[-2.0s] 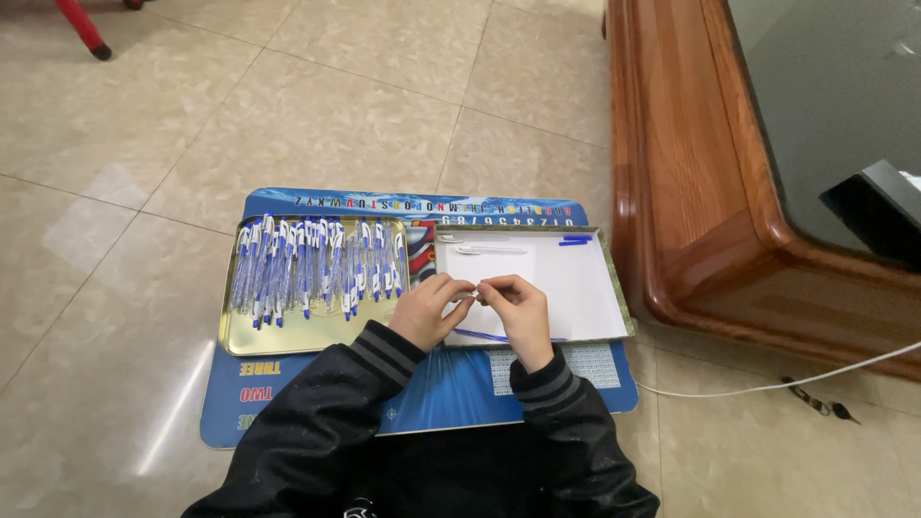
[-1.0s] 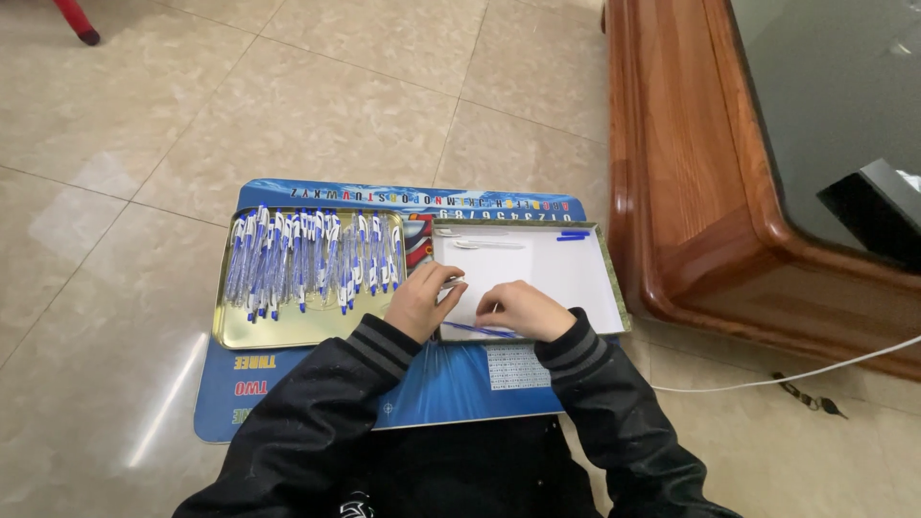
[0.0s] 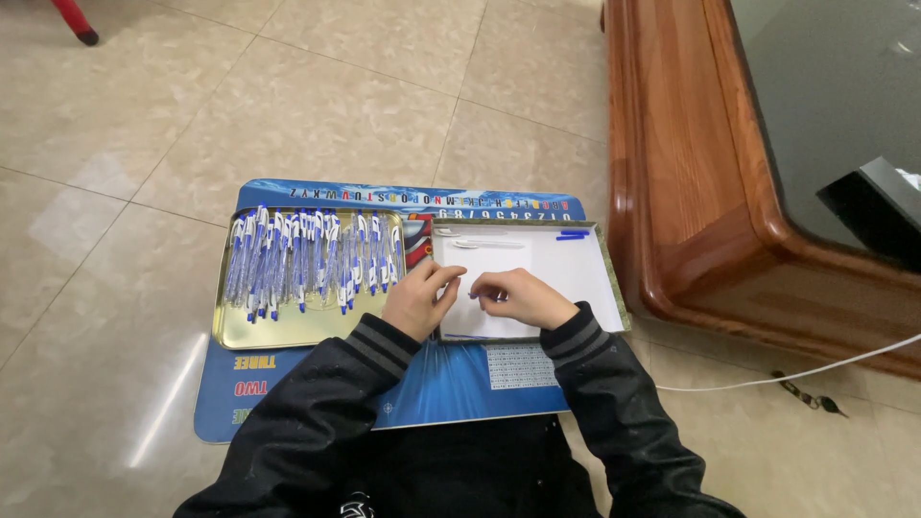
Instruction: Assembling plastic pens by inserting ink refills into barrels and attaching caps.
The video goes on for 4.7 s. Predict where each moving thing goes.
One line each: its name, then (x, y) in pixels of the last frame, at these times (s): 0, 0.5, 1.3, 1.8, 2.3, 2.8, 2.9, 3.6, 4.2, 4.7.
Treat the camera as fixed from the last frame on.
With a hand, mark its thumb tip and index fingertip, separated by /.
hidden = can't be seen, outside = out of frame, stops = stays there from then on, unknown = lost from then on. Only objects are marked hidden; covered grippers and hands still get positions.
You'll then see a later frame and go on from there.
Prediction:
blue ink refill: (481, 296) (485, 293) (497, 264) (473, 274) hidden hidden hidden hidden hidden hidden
blue pen cap plunger: (570, 237) (570, 237) (570, 237) (570, 237) (571, 231) (571, 227) (571, 228) (471, 283) (475, 278) (476, 275)
left hand: (458, 282)/(462, 274) (473, 296)/(471, 284) (464, 284)/(463, 279) stops
right hand: (483, 303)/(471, 296) (479, 296)/(467, 290) (524, 255)/(535, 244) (468, 283)/(472, 258) (570, 243)/(567, 242) (576, 237)/(573, 240) (576, 241)/(575, 243) (476, 293)/(468, 274) (486, 277)/(480, 263) (482, 276)/(483, 262)

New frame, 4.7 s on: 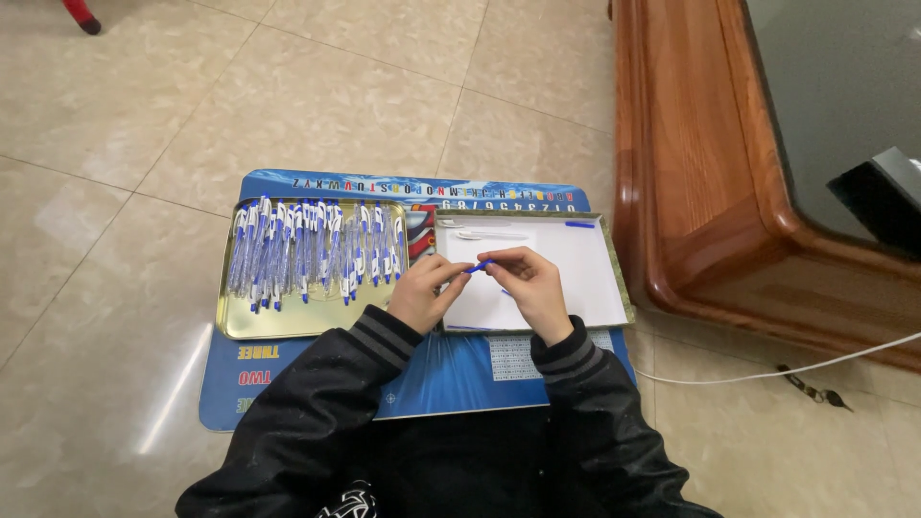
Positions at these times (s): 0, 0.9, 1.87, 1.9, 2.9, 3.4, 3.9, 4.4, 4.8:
clear pen barrel with white clip: (448, 282) (451, 281) (460, 269) (459, 269) (459, 282) (337, 223) hidden hidden hidden
blue pen cap plunger: (478, 266) (472, 271) (483, 266) (482, 266) (476, 282) (340, 200) hidden hidden hidden
left hand: (469, 277)/(472, 268) (466, 278)/(471, 265) (463, 275)/(465, 254) (463, 274)/(464, 254) (474, 285)/(469, 275) (348, 239)/(341, 214) (373, 234)/(369, 221) (429, 258)/(432, 253) (432, 262)/(435, 257)
right hand: (484, 267)/(485, 252) (480, 271)/(478, 260) (514, 252)/(513, 223) (519, 249)/(520, 219) (484, 266)/(497, 222) (512, 246)/(526, 216) (496, 265)/(494, 250) (539, 242)/(541, 231) (565, 225)/(563, 226)

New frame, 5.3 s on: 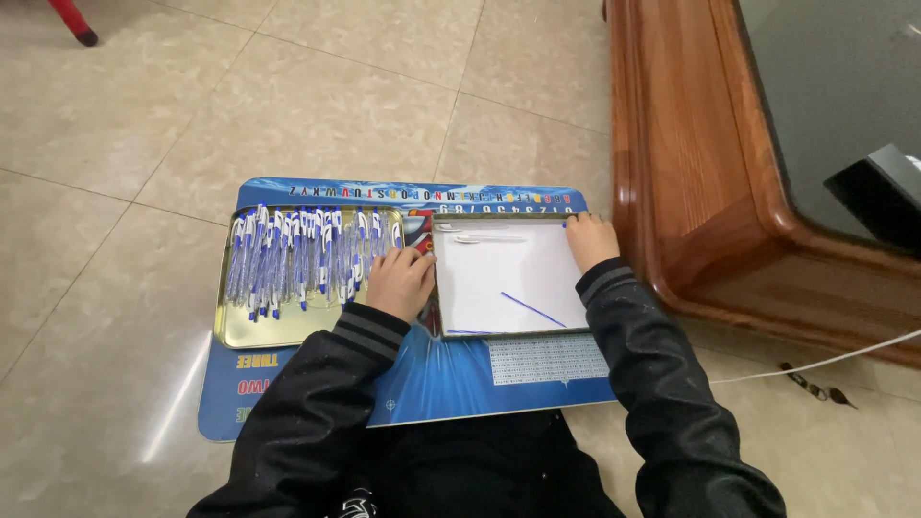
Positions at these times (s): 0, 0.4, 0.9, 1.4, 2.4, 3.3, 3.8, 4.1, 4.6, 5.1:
blue ink refill: (532, 309) (532, 309) (532, 309) (532, 309) (537, 311) (512, 292) (574, 311) (565, 306) (512, 278) (508, 277)
blue ink refill: (478, 332) (478, 332) (478, 332) (474, 329) hidden hidden (580, 327) stops
clear pen with white clip: hidden hidden hidden hidden hidden hidden (308, 243) (320, 241) (460, 287) (470, 284)
left hand: (431, 270)/(433, 264) (431, 269)/(433, 265) (433, 268)/(435, 264) (469, 307)/(466, 301) (478, 343)/(486, 333) (480, 301)/(476, 276) (352, 257)/(334, 252) (348, 245)/(335, 250) (467, 277)/(459, 256) (465, 271)/(459, 251)
right hand: (577, 230)/(574, 231) (576, 235)/(570, 232) (530, 241)/(533, 238) (461, 339)/(466, 336) (520, 319)/(514, 310) (520, 294)/(516, 289) (587, 309)/(585, 307) (579, 305)/(578, 299) (514, 280)/(506, 256) (491, 281)/(494, 272)

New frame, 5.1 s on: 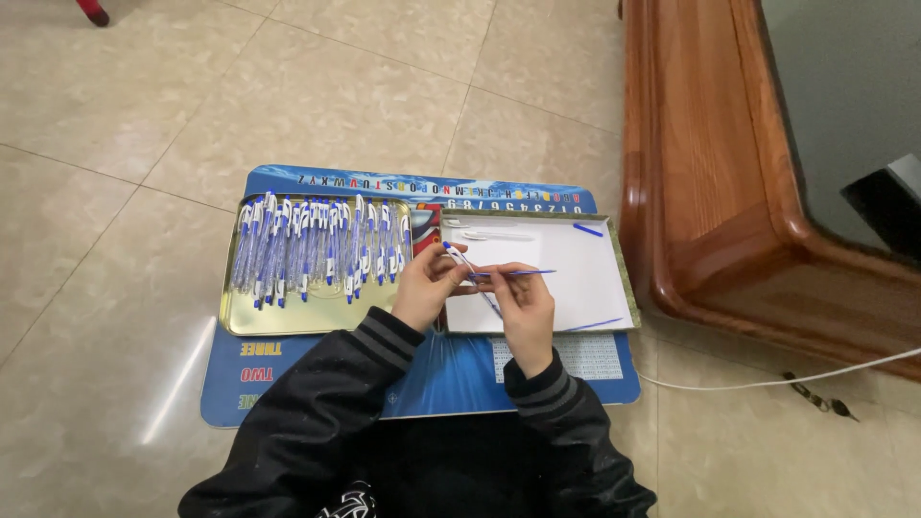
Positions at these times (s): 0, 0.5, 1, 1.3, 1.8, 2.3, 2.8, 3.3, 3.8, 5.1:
blue ink refill: (515, 273) (482, 278) (481, 282) (478, 277) (581, 291) (583, 326) stops
clear pen with white clip: (473, 279) (459, 261) (462, 269) (466, 279) (450, 279) (454, 285) (460, 292) (458, 305) (463, 319) (442, 273)
blue pen cap plunger: (446, 246) (432, 243) (444, 256) (443, 253) (436, 240) (467, 260) (473, 272) (571, 223) (574, 229) hidden
left hand: (469, 266)/(464, 246) (453, 255)/(449, 242) (463, 267)/(457, 254) (463, 266)/(456, 252) (448, 259)/(444, 243) (460, 266)/(471, 258) (464, 273)/(477, 279) (468, 278)/(483, 282) (465, 267)/(470, 273) (456, 264)/(463, 258)
right hand: (495, 277)/(499, 269) (479, 273)/(475, 265) (472, 276)/(468, 268) (504, 268)/(493, 264) (590, 297)/(586, 295) (572, 298)/(574, 302) (472, 275)/(468, 264) (563, 234)/(564, 234) (577, 234)/(578, 233) (556, 194)/(541, 178)

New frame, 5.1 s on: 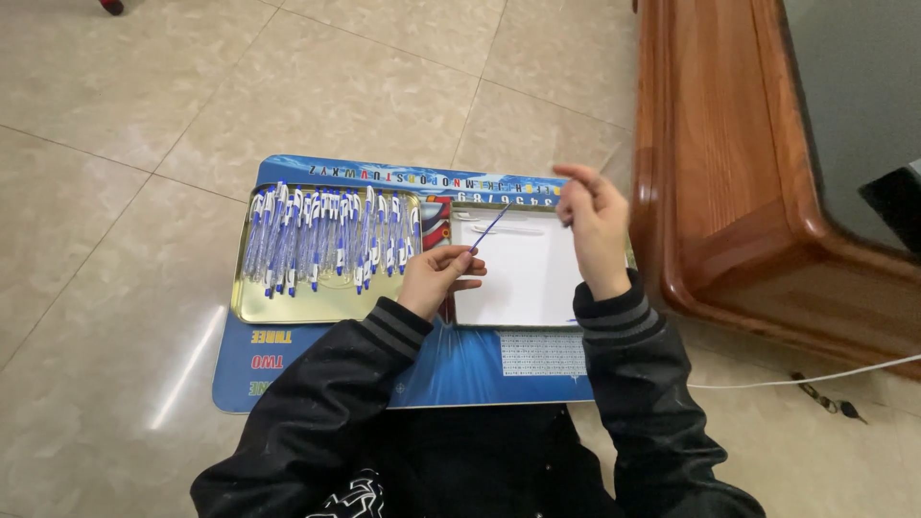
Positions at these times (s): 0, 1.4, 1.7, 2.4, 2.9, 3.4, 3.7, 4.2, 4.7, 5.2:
clear pen with white clip: (455, 263) (496, 239) (557, 247) (548, 257) (506, 223) stops
blue ink refill: (489, 227) (499, 228) (558, 248) (592, 303) stops
small metal spring: hidden (469, 301) (469, 301) (469, 301) (469, 301) (469, 301) (469, 301) (469, 301) (459, 262) (465, 305)
left hand: (469, 255)/(475, 249) (482, 263)/(478, 255) (473, 255)/(478, 244) (498, 305)/(475, 310) (501, 319)/(488, 321) (502, 316)/(488, 315) (397, 241)/(386, 234) (385, 251)/(381, 251) (382, 249)/(381, 246) (393, 249)/(382, 245)
right hand: (572, 186)/(557, 170) (479, 241)/(476, 226) (559, 260)/(554, 253) (553, 264)/(547, 256) (514, 234)/(512, 224) (504, 228)/(499, 217) (513, 228)/(510, 216) (518, 234)/(514, 226) (465, 274)/(461, 263) (468, 316)/(471, 315)

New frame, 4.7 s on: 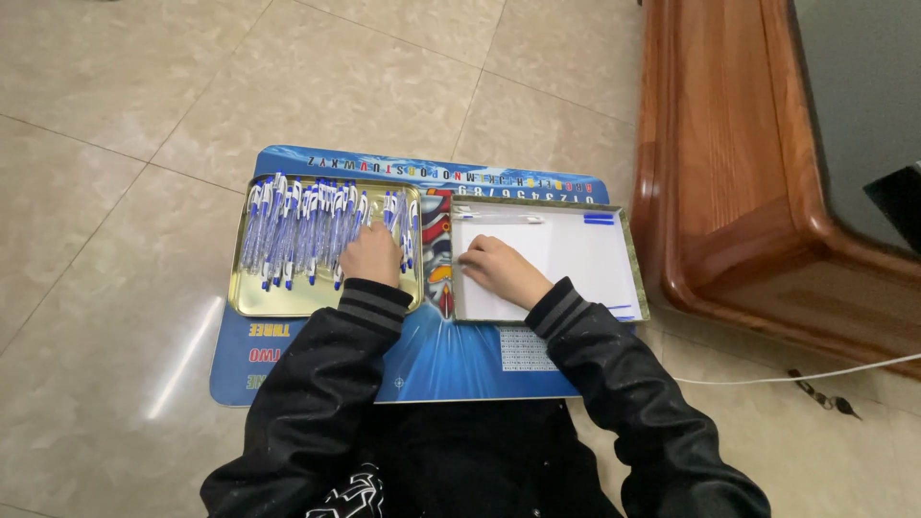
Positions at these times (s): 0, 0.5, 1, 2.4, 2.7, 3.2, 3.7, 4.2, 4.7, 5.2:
small metal spring: (460, 265) (467, 309) (463, 310) hidden hidden hidden hidden hidden hidden hidden
blue and white pen: hidden hidden hidden (434, 227) (414, 227) (431, 250) stops
blue and white pen: hidden hidden hidden (486, 261) (514, 260) (531, 286) (521, 286) (506, 297) stops
left hand: (381, 244)/(379, 242) (391, 245)/(381, 240) (381, 237)/(378, 236) (432, 247)/(436, 230) (423, 242)/(431, 228) (448, 264)/(439, 247) (448, 262)/(450, 243) (447, 263)/(449, 237) stops
right hand: (465, 271)/(461, 260) (467, 314)/(471, 313) (457, 311)/(465, 309) (494, 227)/(475, 250) (552, 232)/(509, 269) (563, 244)/(512, 244) (484, 264)/(483, 248) (467, 267)/(464, 260) (465, 269)/(458, 262) (464, 270)/(456, 260)

